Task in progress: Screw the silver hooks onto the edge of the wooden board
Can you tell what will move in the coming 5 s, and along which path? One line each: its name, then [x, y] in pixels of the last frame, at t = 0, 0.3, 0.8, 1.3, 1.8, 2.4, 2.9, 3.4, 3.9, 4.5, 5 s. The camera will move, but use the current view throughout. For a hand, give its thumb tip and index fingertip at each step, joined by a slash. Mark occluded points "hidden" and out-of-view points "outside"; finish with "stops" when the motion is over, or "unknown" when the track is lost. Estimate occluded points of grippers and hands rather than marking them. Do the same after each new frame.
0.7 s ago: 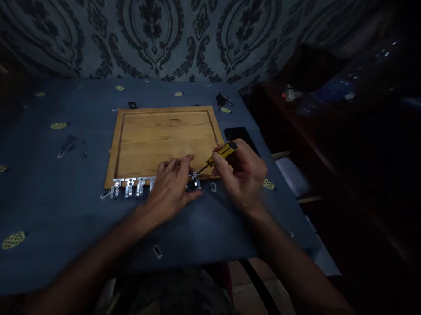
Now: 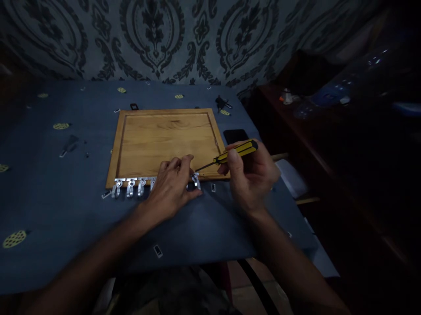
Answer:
yellow and black screwdriver: [229, 155] [224, 157] [220, 156] [214, 160] [209, 151] [228, 151] [220, 154] [215, 154] [210, 153] [211, 153] [216, 152]
right hand: [227, 151]/[225, 154] [221, 153]/[222, 158] [217, 152]/[220, 161] [208, 156]/[215, 167] [200, 151]/[203, 148] [219, 148]/[228, 154] [212, 150]/[227, 159] [208, 152]/[220, 158] [202, 155]/[208, 152] [198, 160]/[210, 157] [204, 152]/[220, 152]

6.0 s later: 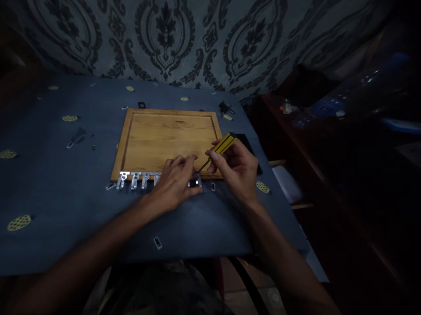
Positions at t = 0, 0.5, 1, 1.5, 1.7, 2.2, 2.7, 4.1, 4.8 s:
yellow and black screwdriver: [218, 151] [221, 150] [216, 151] [215, 148] [214, 152] [228, 149] [220, 151] [219, 151] [217, 154]
right hand: [208, 151]/[213, 147] [212, 150]/[218, 148] [209, 153]/[212, 149] [207, 154]/[211, 148] [204, 155]/[208, 151] [214, 148]/[219, 145] [207, 152]/[213, 149] [208, 151]/[218, 157] [203, 158]/[215, 153]

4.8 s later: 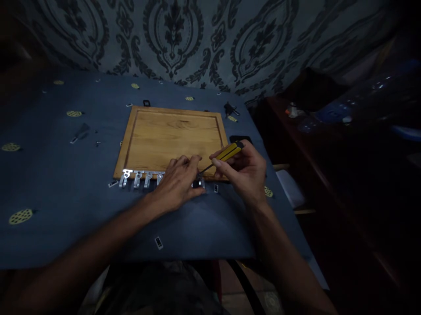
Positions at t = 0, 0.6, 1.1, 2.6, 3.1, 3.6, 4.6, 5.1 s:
yellow and black screwdriver: [224, 155] [225, 153] [220, 153] [223, 156] [237, 155] [225, 156] [229, 152] [220, 170]
right hand: [210, 159]/[221, 155] [220, 152]/[220, 150] [212, 159]/[215, 151] [210, 161]/[214, 154] [223, 152]/[236, 160] [213, 155]/[226, 161] [218, 157]/[224, 161] [211, 169]/[215, 160]

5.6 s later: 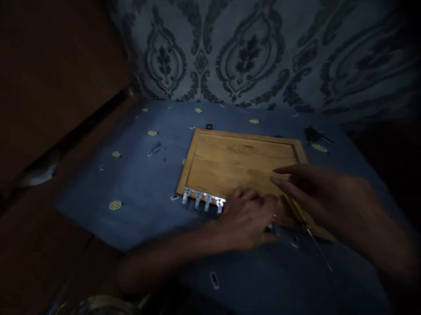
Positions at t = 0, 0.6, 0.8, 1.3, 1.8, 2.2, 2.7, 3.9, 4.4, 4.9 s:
small metal screw: [164, 160] [164, 160] [166, 159] [208, 169] [312, 194] [300, 213] [287, 220] [278, 218] [276, 219] [274, 219]
left hand: [283, 242]/[273, 206] [275, 230]/[280, 205] [273, 228]/[283, 208] [266, 226]/[276, 209] [274, 237]/[276, 211] [271, 235]/[279, 207] [271, 236]/[276, 204] [275, 238]/[280, 207] [273, 235]/[281, 209] [272, 234]/[280, 211]

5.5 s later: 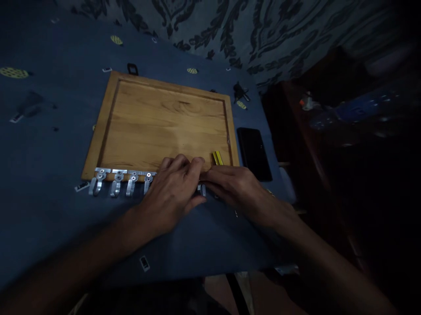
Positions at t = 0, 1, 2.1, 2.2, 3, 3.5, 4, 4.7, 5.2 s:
yellow and black screwdriver: [218, 161] [242, 179] [270, 219] [304, 219] [304, 155] [240, 155] [235, 155] [247, 159] [240, 158]
right hand: [204, 182]/[193, 183] [263, 193]/[254, 192] [296, 225]/[272, 205] [329, 239]/[330, 217] [274, 171]/[263, 164] [225, 167]/[221, 171] [222, 166]/[220, 171] [233, 169]/[225, 166] [226, 169]/[221, 171]

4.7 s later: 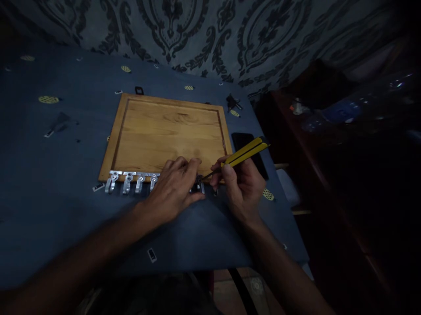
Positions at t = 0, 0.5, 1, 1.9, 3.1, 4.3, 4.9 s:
yellow and black screwdriver: [237, 157] [232, 158] [230, 161] [241, 173] [241, 167] [231, 160] [249, 164]
right hand: [223, 165]/[218, 164] [218, 166]/[215, 168] [213, 169]/[216, 168] [222, 175]/[231, 172] [230, 164]/[235, 166] [219, 163]/[220, 159] [233, 160]/[240, 165]

